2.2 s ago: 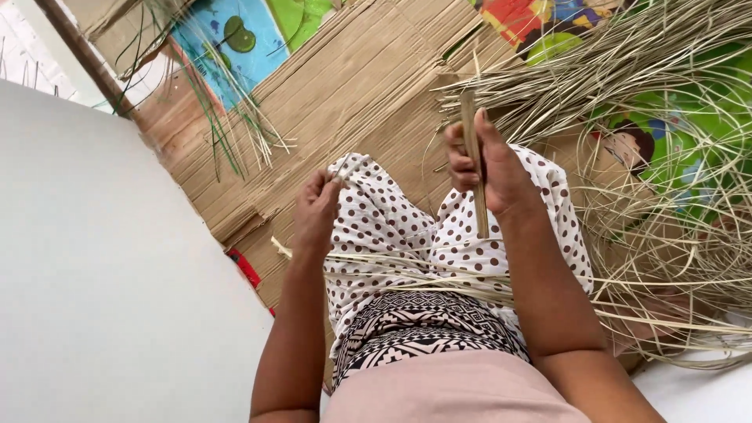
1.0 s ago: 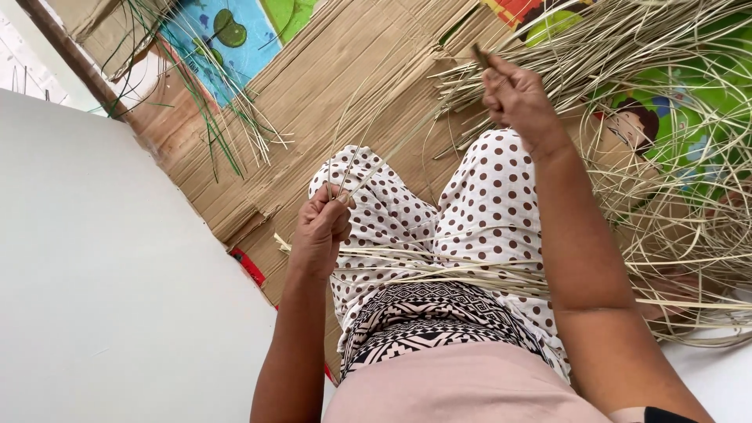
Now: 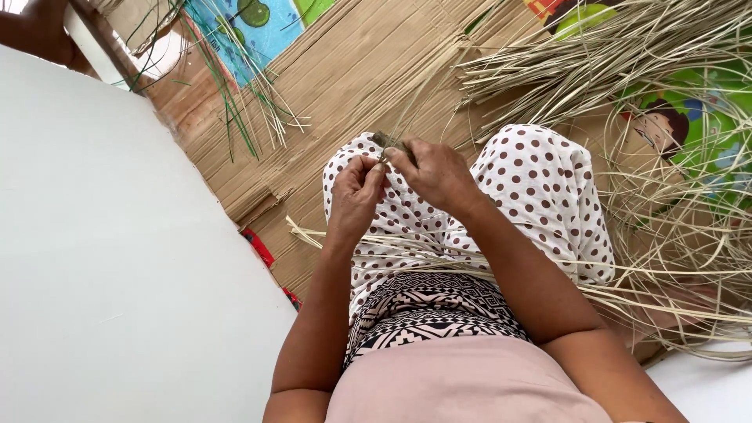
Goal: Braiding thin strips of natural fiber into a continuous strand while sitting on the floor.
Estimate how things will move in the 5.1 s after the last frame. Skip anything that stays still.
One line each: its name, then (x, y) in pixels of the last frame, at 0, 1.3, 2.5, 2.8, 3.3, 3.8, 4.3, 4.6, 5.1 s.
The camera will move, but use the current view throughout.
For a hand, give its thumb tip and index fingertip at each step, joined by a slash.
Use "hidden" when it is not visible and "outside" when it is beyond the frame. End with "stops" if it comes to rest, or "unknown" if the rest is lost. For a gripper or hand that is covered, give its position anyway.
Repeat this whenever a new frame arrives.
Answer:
flat bamboo scraper stick: (417, 162) (473, 167) (422, 165) (440, 185) (548, 138) (438, 187) (409, 162) (412, 171) (450, 181)
long thin pale fiber strip: (390, 147) (391, 125) (400, 146) (402, 154) (435, 130) (387, 114) (374, 163) (377, 168) (366, 180)
left hand: (380, 169)/(388, 173) (366, 161)/(378, 169) (391, 155)/(399, 166) (386, 159)/(393, 174) (339, 176)/(347, 182) (368, 163)/(379, 170) (353, 193)/(365, 200) (352, 199)/(362, 206) (306, 222)/(308, 223)
right hand: (389, 152)/(407, 168) (446, 151)/(454, 164) (398, 148)/(418, 172) (420, 139)/(431, 164) (542, 84)/(542, 117) (417, 179)/(421, 181) (383, 153)/(396, 171) (383, 155)/(401, 182) (432, 132)/(444, 162)

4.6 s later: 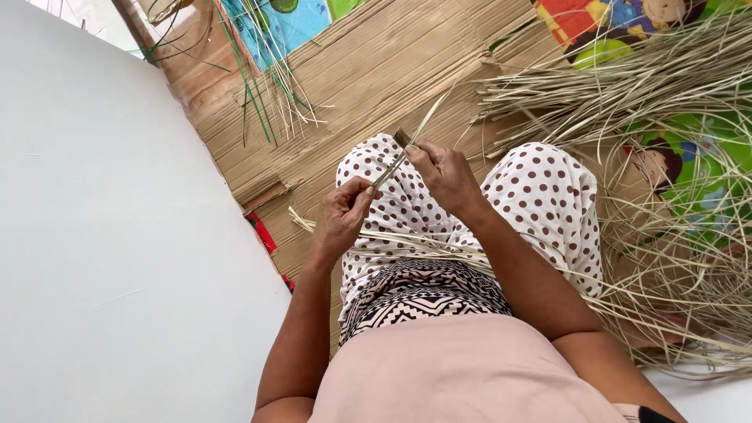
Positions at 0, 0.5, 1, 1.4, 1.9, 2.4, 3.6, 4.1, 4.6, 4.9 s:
flat bamboo scraper stick: (432, 168) (468, 182) (432, 190) (471, 189) (466, 167) (499, 188) (482, 155) (483, 172) (461, 167) (481, 176)
long thin pale fiber strip: (397, 162) (384, 173) (410, 155) (423, 155) (443, 147) (443, 153) (425, 142) (428, 140) (439, 140) (428, 141)
left hand: (369, 190)/(378, 198) (319, 209)/(320, 211) (405, 161)/(412, 164) (387, 170)/(393, 175) (439, 152)/(445, 154) (396, 170)/(402, 173) (410, 163)/(408, 135) (387, 156)/(391, 161) (434, 146)/(440, 145) (385, 160)/(389, 165)
right hand: (406, 149)/(419, 178) (455, 132)/(464, 163) (412, 156)/(427, 184) (463, 143)/(464, 172) (448, 138)/(455, 169) (505, 132)/(498, 167) (470, 125)/(468, 149) (481, 125)/(479, 158) (443, 132)/(448, 160) (480, 126)/(476, 160)

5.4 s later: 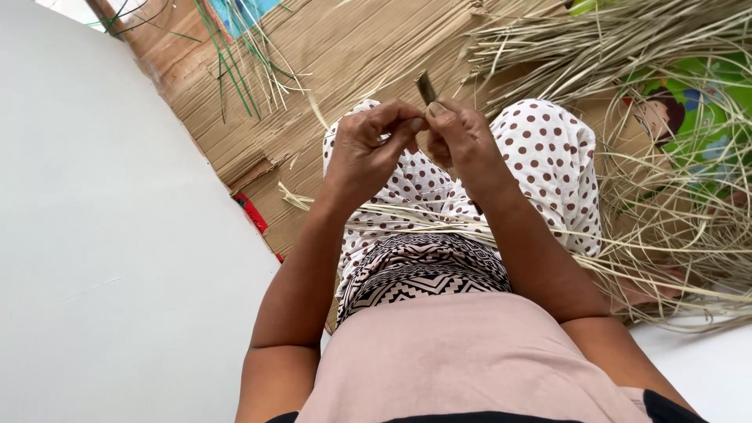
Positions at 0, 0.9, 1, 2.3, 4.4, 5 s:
flat bamboo scraper stick: (450, 139) (454, 152) (467, 148) (505, 136) hidden (518, 98)
long thin pale fiber strip: (424, 115) (409, 118) (405, 119) (390, 100) (425, 75) (363, 94)
left hand: (416, 123)/(421, 127) (382, 138)/(387, 142) (362, 144)/(367, 147) (295, 118)/(299, 121) (308, 92)/(314, 95) (267, 36)/(250, 21)
right hand: (432, 103)/(433, 135) (442, 108)/(450, 136) (464, 97)/(465, 128) (525, 76)/(510, 113) unknown

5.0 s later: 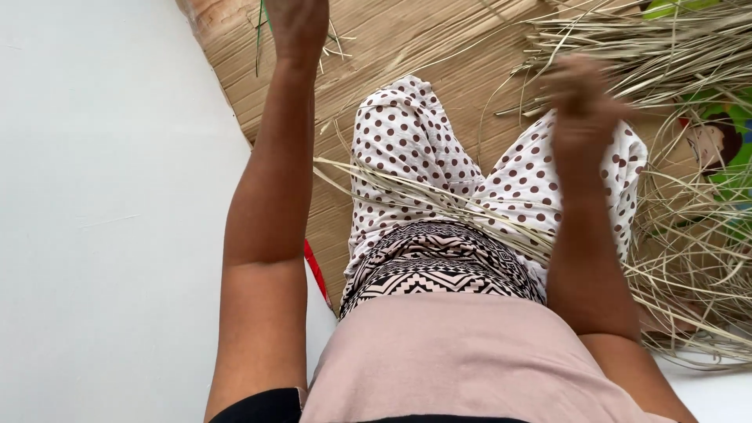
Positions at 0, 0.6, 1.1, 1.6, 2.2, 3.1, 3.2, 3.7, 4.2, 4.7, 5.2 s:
flat bamboo scraper stick: (576, 94) (463, 122) (458, 111) (447, 122) (475, 135) (453, 137) (456, 149) (494, 138) (492, 124) (495, 139) (547, 144)
long thin pale fiber strip: (405, 65) (379, 78) (411, 62) (428, 86) (443, 87) (441, 97) (442, 98) (459, 99) (469, 90) (479, 93) (489, 93)
left hand: outside (341, 107)/(343, 113) (398, 100)/(398, 94) (410, 103)/(413, 105) (411, 104)/(413, 107) (432, 112)/(438, 116) (431, 114)/(436, 121) (422, 116)/(430, 118) (460, 92)/(464, 97) (466, 95)/(472, 102) (431, 103)/(435, 115)
right hand: (559, 77)/(555, 61) (430, 113)/(433, 104) (431, 86)/(440, 106) (423, 102)/(435, 119) (471, 79)/(470, 113) (439, 105)/(452, 137) (438, 107)/(453, 137) (496, 78)/(493, 116) (472, 86)/(468, 117) (485, 89)/(501, 129) (565, 74)/(548, 116)

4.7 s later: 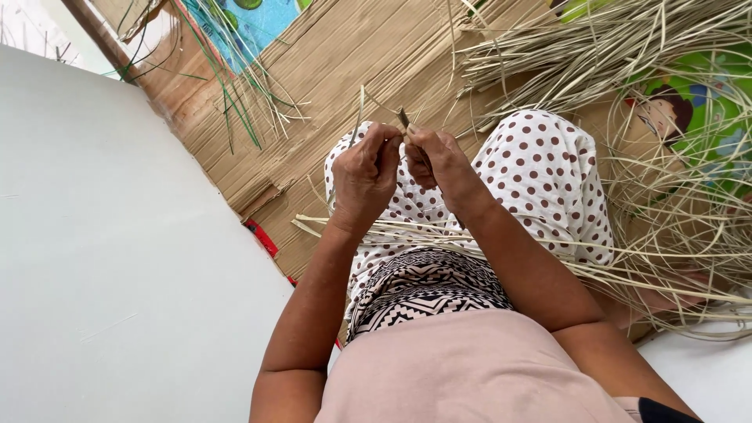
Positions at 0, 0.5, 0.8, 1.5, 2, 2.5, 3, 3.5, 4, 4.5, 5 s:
flat bamboo scraper stick: (431, 167) (479, 160) (461, 151) (485, 124) (466, 152) (424, 172) (478, 158) (453, 171) (450, 180) (458, 156) (523, 107)
long thin pale fiber strip: (404, 133) (415, 129) (393, 108) (416, 132) (408, 117) (405, 145) (404, 138) (429, 132) (400, 115) (412, 127) (422, 114)
left hand: (393, 136)/(399, 142) (368, 150)/(375, 159) (368, 145)/(375, 150) (382, 173)/(382, 183) (376, 156)/(385, 163) (395, 159)/(401, 166) (365, 162)/(356, 145) (420, 138)/(427, 139) (379, 133)/(385, 138) (396, 142)/(402, 146) (360, 171)/(362, 173)
right hand: (408, 128)/(434, 157) (473, 99)/(473, 135) (436, 135)/(426, 147) (460, 105)/(451, 76) (446, 139)/(433, 153) (402, 147)/(410, 171) (468, 104)/(465, 140) (436, 127)/(434, 156) (422, 171)/(420, 170) (439, 131)/(420, 105) (509, 59)/(497, 31)

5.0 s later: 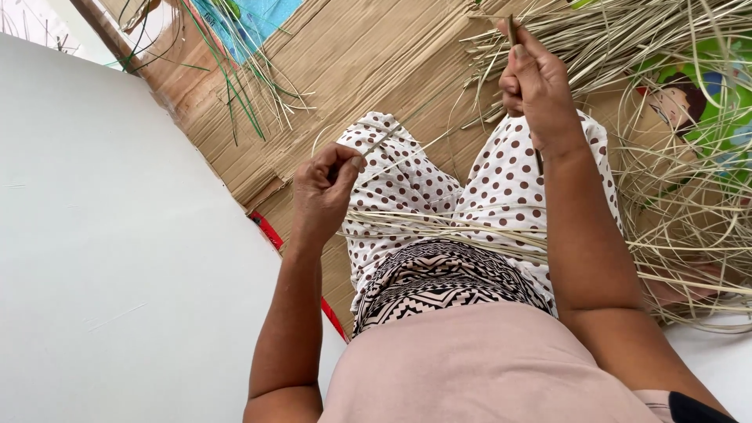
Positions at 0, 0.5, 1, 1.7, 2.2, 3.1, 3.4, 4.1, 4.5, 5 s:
flat bamboo scraper stick: (526, 96) (438, 150) (498, 143) (445, 150) (485, 144) (486, 105) (484, 123) (497, 99) (466, 135) (463, 135)
long thin pale fiber strip: (423, 106) (415, 130) (409, 125) (419, 128) (427, 121) (422, 113) (423, 97) (415, 102) (428, 98) (432, 109)
left hand: (361, 164)/(363, 167) (402, 140)/(409, 144) (337, 161)/(341, 163) (415, 134)/(419, 136) (389, 143)/(391, 148) (390, 156)/(391, 162) (396, 142)/(397, 141) (369, 158)/(370, 161) (420, 112)/(421, 105) (418, 120)/(425, 125)
right hand: (512, 47)/(499, 18) (416, 121)/(414, 148) (496, 81)/(485, 115) (423, 124)/(418, 146) (476, 91)/(467, 118) (460, 89)/(448, 67) (480, 70)/(437, 61) (479, 58)/(461, 32) (450, 96)/(416, 78) (442, 107)/(432, 127)

